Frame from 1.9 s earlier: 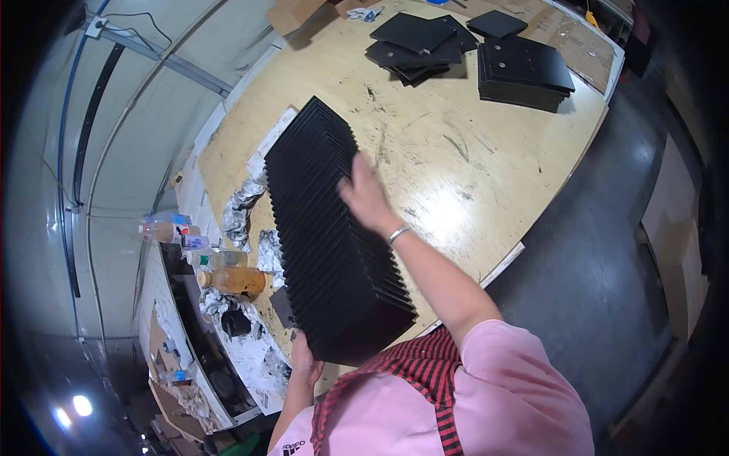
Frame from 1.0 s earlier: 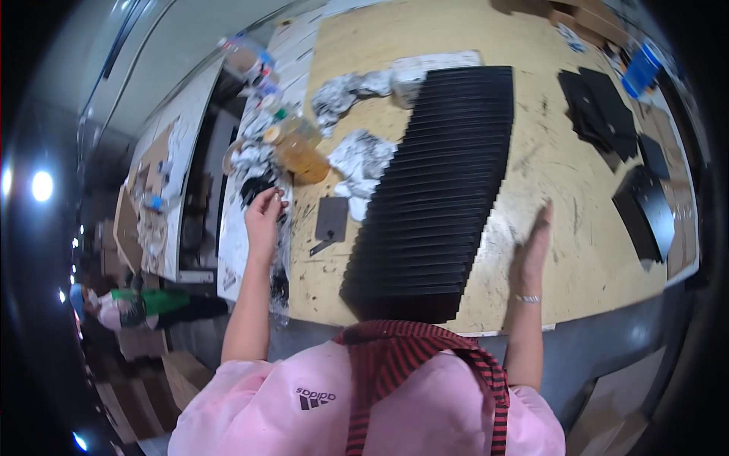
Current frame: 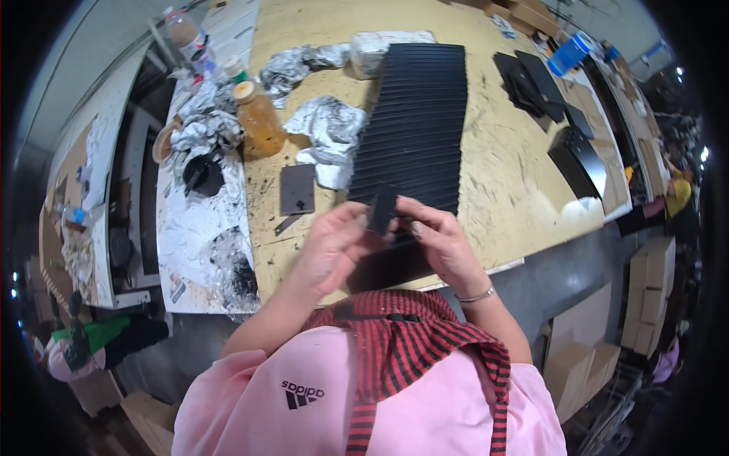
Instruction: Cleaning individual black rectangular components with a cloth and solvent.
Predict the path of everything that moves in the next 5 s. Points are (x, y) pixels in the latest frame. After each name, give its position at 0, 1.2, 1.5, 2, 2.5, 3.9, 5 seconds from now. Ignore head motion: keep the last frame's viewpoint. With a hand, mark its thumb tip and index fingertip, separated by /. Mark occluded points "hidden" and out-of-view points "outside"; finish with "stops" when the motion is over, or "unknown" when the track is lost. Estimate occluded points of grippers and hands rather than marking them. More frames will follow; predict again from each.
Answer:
stack of black rectangular panels: (412, 154) (412, 154) (409, 153) (404, 154) (401, 158) (385, 149) (385, 149)
small folded gray sandpaper: (383, 210) (458, 231) (437, 275) (415, 278) (423, 281) (435, 244) (443, 223)
left hand: (362, 218)/(374, 207) (399, 243)/(408, 201) (400, 240)/(411, 200) (391, 238)/(393, 195) (350, 243)/(334, 209) (386, 240)/(382, 202) (387, 243)/(380, 203)
right hand: (410, 227)/(390, 202) (457, 241)/(456, 224) (437, 285)/(435, 271) (415, 286)/(415, 271) (422, 289)/(425, 274) (437, 252)/(439, 240) (443, 230)/(446, 213)

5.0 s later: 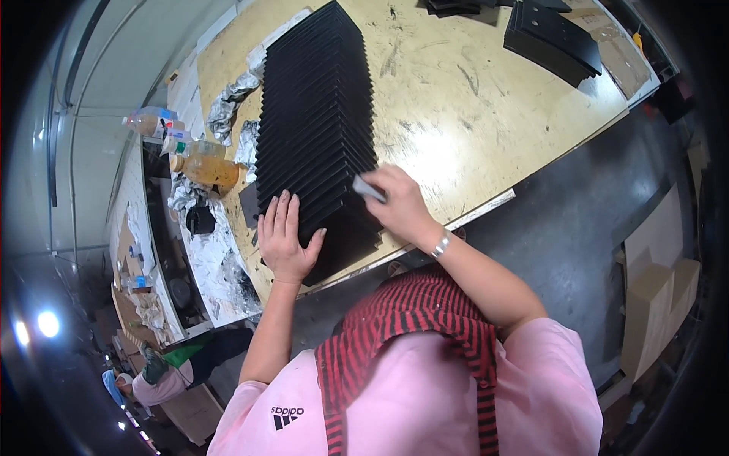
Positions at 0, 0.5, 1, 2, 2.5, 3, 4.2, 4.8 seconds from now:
small folded gray sandpaper: (367, 188) (382, 183) (354, 148) (375, 162) (349, 128) (359, 138) (379, 158) (375, 160)
left hand: (321, 227)/(294, 196) (322, 229)/(294, 199) (322, 230)/(292, 201) (324, 231)/(292, 206) (325, 234)/(292, 207) (325, 236)/(294, 210) (258, 182)/(253, 184) (267, 172)/(270, 186)
right hand: (372, 195)/(365, 178) (385, 183)/(377, 172) (367, 150)/(357, 143) (383, 164)/(375, 155) (362, 133)/(354, 123) (370, 137)/(359, 127) (384, 167)/(373, 149) (378, 170)/(372, 156)

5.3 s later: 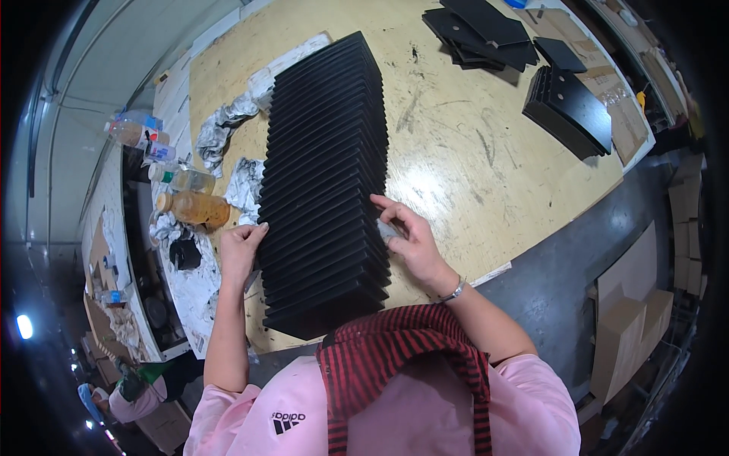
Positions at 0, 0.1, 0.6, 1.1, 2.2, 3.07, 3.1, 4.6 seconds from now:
small folded gray sandpaper: (388, 230) (397, 219) (371, 186) (370, 190) (360, 151) (378, 163) (375, 155) (387, 159)
left hand: (264, 227)/(263, 236) (262, 234)/(255, 232) (347, 297)/(314, 257) (348, 296)/(308, 260) (349, 297)/(311, 265) stops
right hand: (389, 241)/(384, 224) (397, 231)/(394, 213) (376, 195)/(371, 178) (377, 195)/(370, 182) (373, 156)/(365, 146) (383, 160)/(374, 150) (384, 157)/(376, 146) (394, 159)/(386, 148)

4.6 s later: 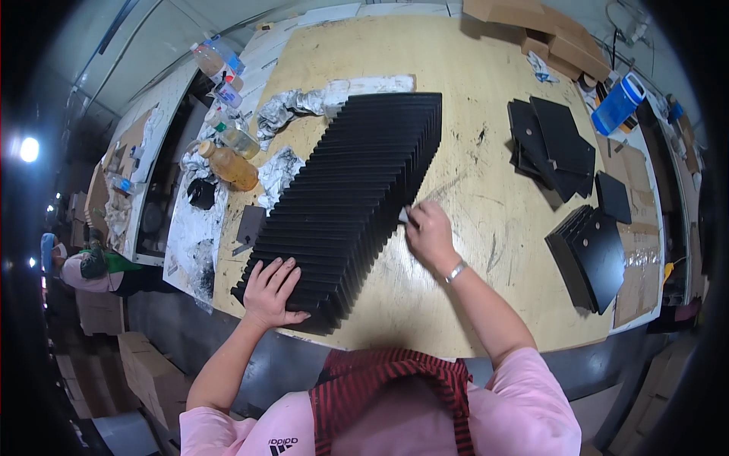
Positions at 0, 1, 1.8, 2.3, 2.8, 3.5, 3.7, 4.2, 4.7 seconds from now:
small folded gray sandpaper: (404, 215) (417, 154) (419, 157) (419, 179) (423, 168) (427, 168) (427, 123) (434, 144) (435, 119)
right hand: (410, 218)/(408, 206) (412, 163)/(418, 161) (421, 164)/(423, 152) (426, 181)/(424, 172) (428, 174)/(425, 166) (431, 171)/(429, 165) (431, 128)/(431, 120) (438, 143)/(436, 133) (439, 126)/(437, 116)

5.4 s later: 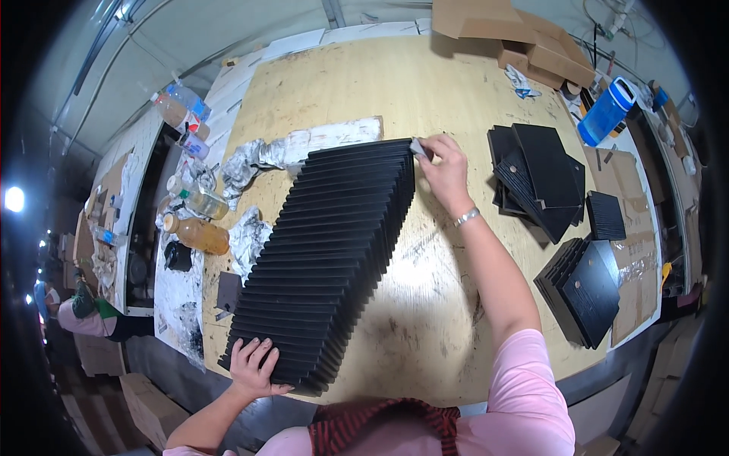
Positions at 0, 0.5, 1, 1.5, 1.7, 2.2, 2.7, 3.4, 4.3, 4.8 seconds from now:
small folded gray sandpaper: (418, 147) (415, 143) (413, 180) (414, 171) (411, 169) (412, 199) (412, 182) (405, 210) (402, 181) (396, 226)
right hand: (419, 152)/(421, 147) (417, 145)/(419, 141) (418, 184)/(415, 178) (423, 174)/(417, 167) (419, 170)/(416, 163) (420, 203)/(416, 196) (420, 186)/(415, 178) (414, 213)/(409, 205) (411, 186)/(406, 179) (395, 230)/(396, 220)

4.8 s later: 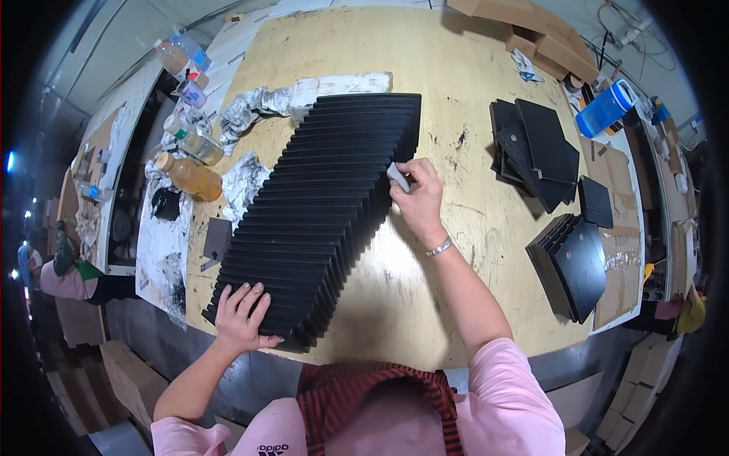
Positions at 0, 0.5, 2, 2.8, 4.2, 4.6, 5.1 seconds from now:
small folded gray sandpaper: (398, 177) (388, 223) (381, 180) (412, 161) (425, 100) (406, 165) (341, 267)
right hand: (396, 181)/(398, 170) (388, 229)/(389, 218) (390, 188)/(385, 180) (417, 169)/(414, 157) (425, 106)/(424, 96) (403, 175)/(408, 160) (344, 275)/(342, 262)

